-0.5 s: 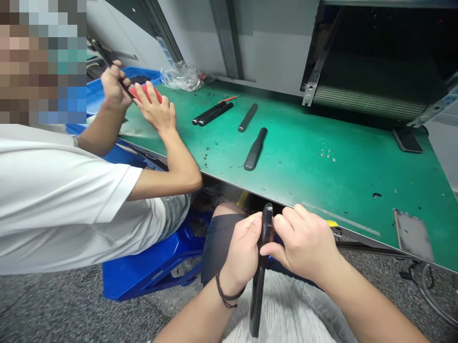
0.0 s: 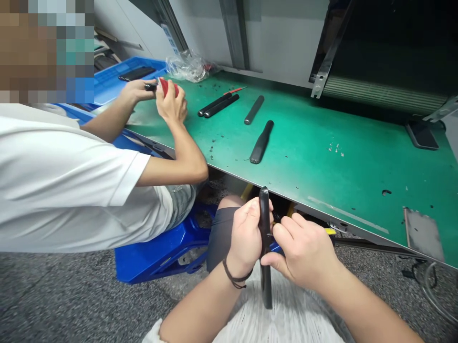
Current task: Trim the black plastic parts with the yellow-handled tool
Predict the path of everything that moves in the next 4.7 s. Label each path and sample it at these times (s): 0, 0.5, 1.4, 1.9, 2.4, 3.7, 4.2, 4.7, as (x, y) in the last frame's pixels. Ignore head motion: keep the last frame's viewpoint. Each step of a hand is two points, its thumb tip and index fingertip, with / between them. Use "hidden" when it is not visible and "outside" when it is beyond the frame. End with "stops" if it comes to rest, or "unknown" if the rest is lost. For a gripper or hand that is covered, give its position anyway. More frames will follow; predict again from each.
yellow-handled trimming knife: (322, 231) (315, 237) (322, 245) (305, 245) (289, 244) hidden hidden hidden
long black plastic part: (266, 246) (260, 239) (247, 211) (242, 209) (252, 214) (261, 161) (272, 113) (265, 127)
left hand: (260, 195)/(271, 210) (251, 191)/(262, 203) (223, 176)/(236, 182) (214, 176)/(229, 181) (224, 182)/(236, 192) (265, 153)/(273, 152) (279, 116)/(273, 111) (277, 136)/(273, 129)
right hand: (260, 258)/(278, 243) (255, 267)/(275, 257) (264, 259)/(285, 266) (306, 237)/(286, 211) (273, 241)/(279, 248) unknown

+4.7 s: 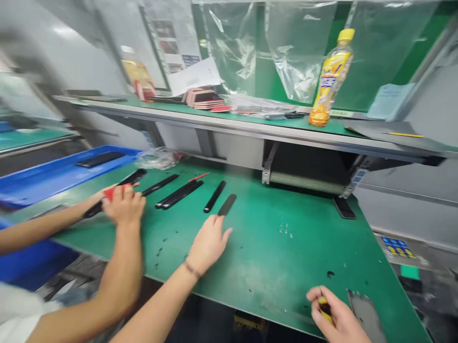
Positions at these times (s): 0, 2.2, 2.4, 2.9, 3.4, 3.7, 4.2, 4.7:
yellow-handled trimming knife: hidden (309, 234) (314, 239) (311, 242) (280, 264) (254, 284) outside outside
long black plastic part: hidden (286, 225) (290, 228) (289, 230) (258, 266) (232, 277) (216, 306) (175, 299)
left hand: (231, 229)/(228, 221) (233, 272)/(236, 259) (233, 272)/(236, 262) (235, 272)/(237, 263) (244, 285)/(250, 264) (223, 272)/(244, 274) (205, 294)/(231, 288) (171, 290)/(188, 281)

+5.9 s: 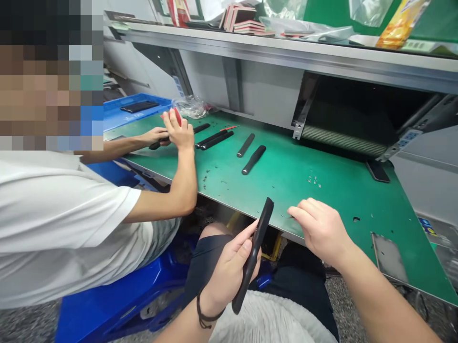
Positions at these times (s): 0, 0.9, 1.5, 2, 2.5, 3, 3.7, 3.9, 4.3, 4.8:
yellow-handled trimming knife: hidden (312, 221) (303, 240) (300, 254) (297, 259) (268, 260) (273, 274) (269, 277) (269, 290) (308, 260)
long black plastic part: (253, 255) (257, 259) (254, 242) (252, 230) (239, 222) (234, 224) (241, 270) (244, 273) (246, 271) (255, 266)
left hand: (251, 237)/(261, 219) (255, 238)/(265, 220) (253, 222)/(262, 210) (248, 214)/(254, 202) (235, 206)/(242, 205) (229, 209)/(233, 206) (246, 263)/(247, 276) (247, 262)/(247, 275) (250, 259)/(249, 273) (251, 243)/(252, 269)
right hand: (300, 217)/(289, 217) (265, 231)/(283, 230) (248, 265)/(268, 254) (243, 294)/(266, 273) (252, 270)/(265, 270) (256, 271)/(257, 244) (265, 283)/(259, 279) (271, 282)/(262, 281) (247, 309)/(271, 295) (255, 283)/(268, 272)

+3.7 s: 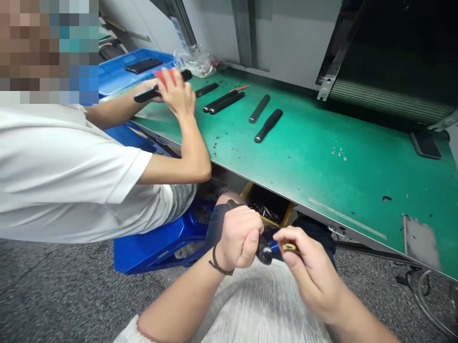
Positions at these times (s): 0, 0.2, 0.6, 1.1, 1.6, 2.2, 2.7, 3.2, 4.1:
yellow-handled trimming knife: (288, 247) (284, 248) (284, 262) (332, 238) (292, 216) (339, 215) (324, 225) (320, 238) (319, 246)
long black plastic part: (254, 238) (257, 241) (259, 240) (269, 236) (262, 248) (265, 249) (262, 243) (265, 238) (251, 212)
left hand: (259, 232)/(260, 244) (260, 231)/(260, 243) (263, 229)/(262, 242) (265, 213)/(265, 238) (268, 216)/(272, 236) (271, 218)/(278, 237) (268, 201)/(269, 223) (261, 192)/(267, 215) (236, 173)/(247, 186)
right hand: (280, 254)/(272, 249) (286, 254)/(276, 251) (260, 278)/(285, 265) (269, 253)/(282, 243) (285, 229)/(294, 218) (277, 226)/(293, 222) (262, 247)/(279, 234) (259, 252)/(276, 244) (258, 262)/(278, 261)

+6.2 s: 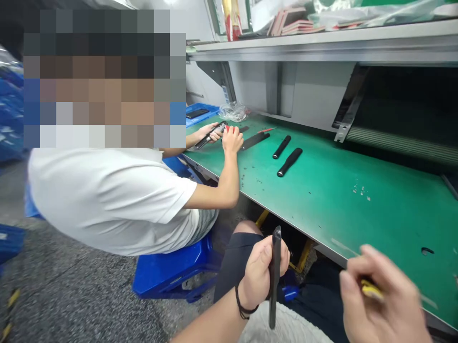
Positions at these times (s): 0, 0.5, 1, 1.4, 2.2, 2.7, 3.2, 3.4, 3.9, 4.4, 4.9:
yellow-handled trimming knife: (371, 290) (349, 291) (330, 291) (316, 292) (349, 286) (371, 282) (375, 282) (377, 277) (382, 265) (381, 270) (361, 240)
long black plastic part: (275, 276) (279, 278) (282, 280) (279, 277) (287, 275) (288, 274) (295, 274) (289, 298) (297, 292) (290, 308) (309, 295)
left hand: (268, 240)/(279, 260) (264, 237)/(259, 227) (288, 263)/(285, 277) (289, 263)/(283, 274) (287, 250)/(281, 269) (288, 249)/(280, 269) (298, 248)/(287, 274) (310, 271)/(303, 292) (313, 280)/(296, 301) (312, 266)/(311, 298) (320, 285)/(305, 292)

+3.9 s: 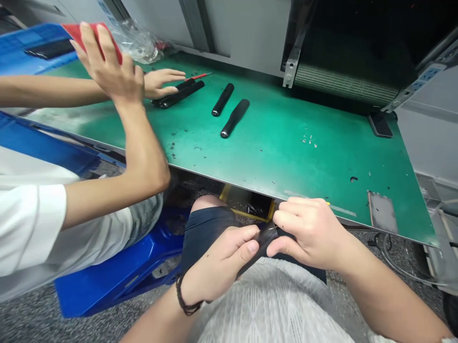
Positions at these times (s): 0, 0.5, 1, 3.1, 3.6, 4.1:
yellow-handled trimming knife: (323, 204) (323, 209) (308, 185) hidden hidden (259, 231)
long black plastic part: (256, 248) (250, 264) (268, 246) (215, 96) stops
long black plastic part: hidden hidden hidden hidden (279, 186) (236, 227)
left hand: (262, 238)/(249, 261) (261, 224)/(265, 252) (271, 239)/(259, 248) (323, 143)/(326, 128) (279, 187)/(287, 197) (222, 218)/(254, 214)
right hand: (262, 247)/(286, 234) (266, 234)/(284, 231) (289, 184)/(293, 190) unknown

